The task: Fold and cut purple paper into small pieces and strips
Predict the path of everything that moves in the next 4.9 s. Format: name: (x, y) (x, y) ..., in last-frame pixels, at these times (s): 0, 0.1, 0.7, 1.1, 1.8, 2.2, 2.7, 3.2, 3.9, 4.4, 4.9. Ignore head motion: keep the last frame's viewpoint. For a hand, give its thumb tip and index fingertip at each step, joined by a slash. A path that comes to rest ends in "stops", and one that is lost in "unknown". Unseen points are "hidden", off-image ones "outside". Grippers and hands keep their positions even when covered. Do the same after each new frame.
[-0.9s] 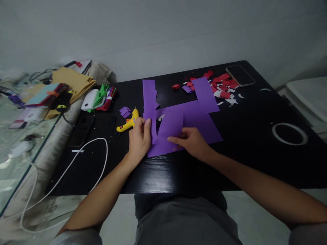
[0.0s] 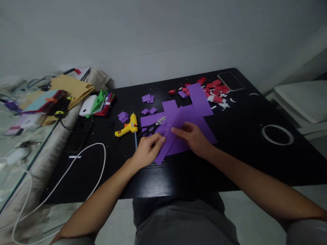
long purple paper strips: (170, 137) (171, 135) (179, 132) (178, 127) (161, 151) (158, 151) (159, 152) (164, 127) (164, 121) (163, 121) (165, 123)
left hand: (165, 139)/(162, 147) (167, 140)/(164, 147) (169, 142)/(162, 151) (165, 139)/(161, 150) (167, 134)/(165, 139) (169, 140)/(167, 138) (171, 147)/(164, 140) (158, 134)/(153, 125) (148, 125)/(148, 121) (147, 125)/(148, 121) (149, 127)/(149, 121)
right hand: (171, 129)/(170, 127) (171, 129)/(171, 128) (187, 109)/(187, 112) (193, 105)/(193, 107) (173, 134)/(172, 128) (175, 134)/(171, 127) (170, 143)/(167, 133) (178, 126)/(180, 117) (181, 121)/(184, 118) (180, 122)/(185, 119) (178, 125)/(177, 118)

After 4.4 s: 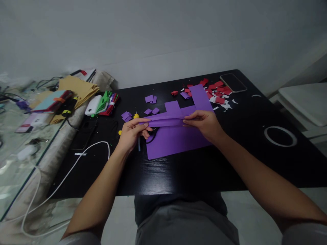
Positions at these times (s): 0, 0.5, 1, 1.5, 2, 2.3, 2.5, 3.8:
long purple paper strips: (166, 121) (167, 123) (168, 123) (170, 138) (179, 149) (177, 148) (175, 146) (186, 160)
left hand: (150, 125)/(151, 121) (152, 127)/(152, 121) (148, 127)/(150, 123) (150, 136)/(154, 137) (160, 139)/(164, 139) (158, 135)/(161, 135) (156, 134)/(158, 133) (167, 136)/(167, 132)
right hand: (182, 122)/(187, 119) (181, 125)/(180, 118) (182, 123)/(181, 119) (191, 117)/(179, 118) (171, 150)/(170, 155) (170, 148)/(170, 153) (171, 149)/(171, 153) (166, 141)/(168, 143)

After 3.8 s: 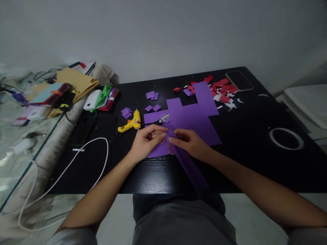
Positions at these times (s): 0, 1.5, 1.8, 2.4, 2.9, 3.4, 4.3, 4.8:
long purple paper strips: (187, 160) (189, 161) (190, 161) (192, 162) (193, 165) (194, 165) (189, 165) (187, 163)
left hand: (168, 134)/(168, 131) (170, 142)/(171, 134) (168, 141)/(171, 136) (169, 143)/(170, 138) (167, 140)/(170, 137) (167, 140)/(170, 137) (170, 139)/(167, 142) (167, 135)/(164, 139)

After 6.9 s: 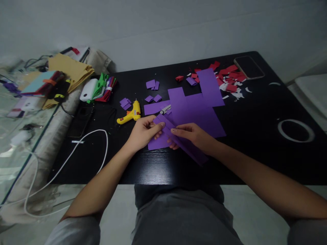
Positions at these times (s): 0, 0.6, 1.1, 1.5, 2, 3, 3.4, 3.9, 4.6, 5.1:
long purple paper strips: (180, 140) (175, 135) (169, 126) (171, 136) (166, 127) (159, 155) (158, 158) stops
left hand: (169, 124)/(161, 129) (169, 125)/(160, 130) (149, 113)/(147, 103) (174, 143)/(168, 146) (170, 129)/(165, 133) (176, 131)/(164, 135) (172, 129)/(164, 131) (170, 130)/(164, 131) (171, 132)/(166, 133) (171, 132)/(166, 133)
right hand: (169, 131)/(169, 138) (171, 130)/(171, 138) (175, 131)/(178, 131) (178, 140)/(175, 132) (185, 109)/(186, 106) (173, 130)/(175, 125) (185, 113)/(185, 117) (222, 110)/(198, 143) (251, 137)/(213, 147) (230, 146)/(214, 149)

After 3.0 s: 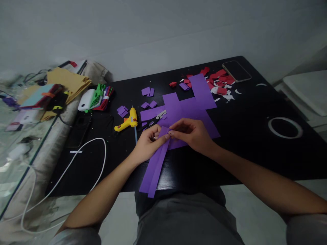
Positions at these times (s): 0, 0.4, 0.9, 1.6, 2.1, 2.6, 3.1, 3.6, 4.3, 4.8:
right hand: (168, 134)/(170, 130) (178, 118)/(179, 122) (211, 114)/(192, 146) (237, 138)/(206, 149) (218, 147)/(207, 151) (190, 139)/(192, 143) (168, 139)/(168, 132) (168, 139)/(168, 131) (167, 139)/(168, 133) (167, 138)/(168, 135)

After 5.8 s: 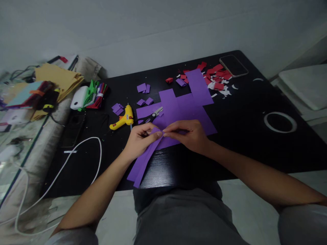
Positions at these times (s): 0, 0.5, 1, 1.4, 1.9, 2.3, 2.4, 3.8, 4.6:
long purple paper strips: (145, 156) (145, 158) (145, 158) (146, 158) (149, 153) (149, 154) (149, 154) (153, 148) (153, 148)
right hand: (163, 135)/(163, 133) (163, 134)/(163, 132) (163, 134)/(166, 135) (163, 135)/(165, 136) (166, 128)/(168, 129) (165, 129)/(168, 130) (165, 130)/(168, 130) (164, 132)/(169, 132) (167, 125)/(174, 131)

